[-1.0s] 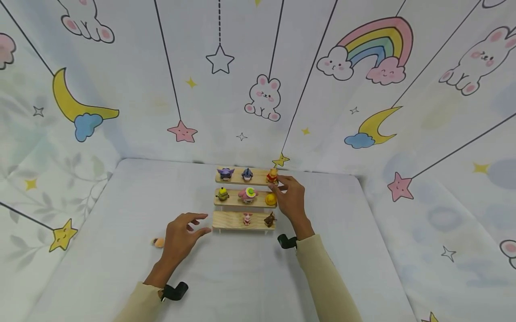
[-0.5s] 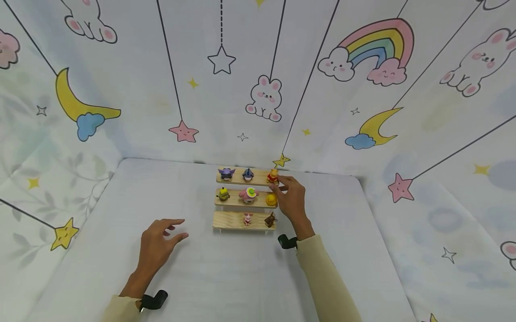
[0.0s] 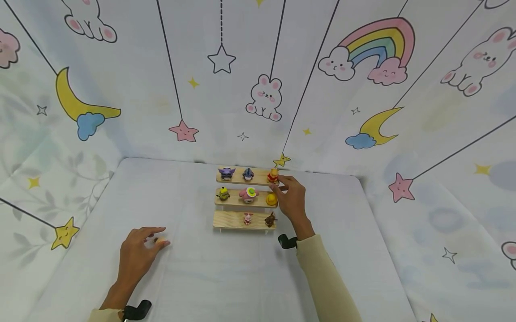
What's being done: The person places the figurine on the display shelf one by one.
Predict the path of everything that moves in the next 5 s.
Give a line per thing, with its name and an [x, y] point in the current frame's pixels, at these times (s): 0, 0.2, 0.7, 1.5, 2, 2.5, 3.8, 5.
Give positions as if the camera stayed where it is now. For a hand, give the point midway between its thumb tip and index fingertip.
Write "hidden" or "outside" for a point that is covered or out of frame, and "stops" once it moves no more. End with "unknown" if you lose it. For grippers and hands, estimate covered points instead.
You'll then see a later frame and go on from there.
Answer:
small peach-colored figurine: [160, 242] [160, 242] [160, 239] [167, 218] [179, 214] [188, 208] [221, 214] [225, 216]
left hand: [166, 238] [163, 242] [162, 241] [171, 218] [184, 213] [194, 209] [225, 213] [228, 216]

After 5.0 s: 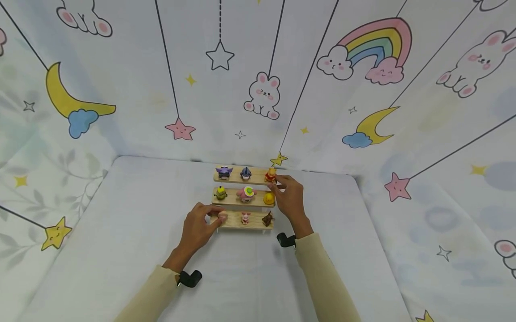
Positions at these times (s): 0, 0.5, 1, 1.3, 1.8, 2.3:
left hand: [225, 215] [225, 215] [225, 217] [224, 218] [219, 218] [199, 208]

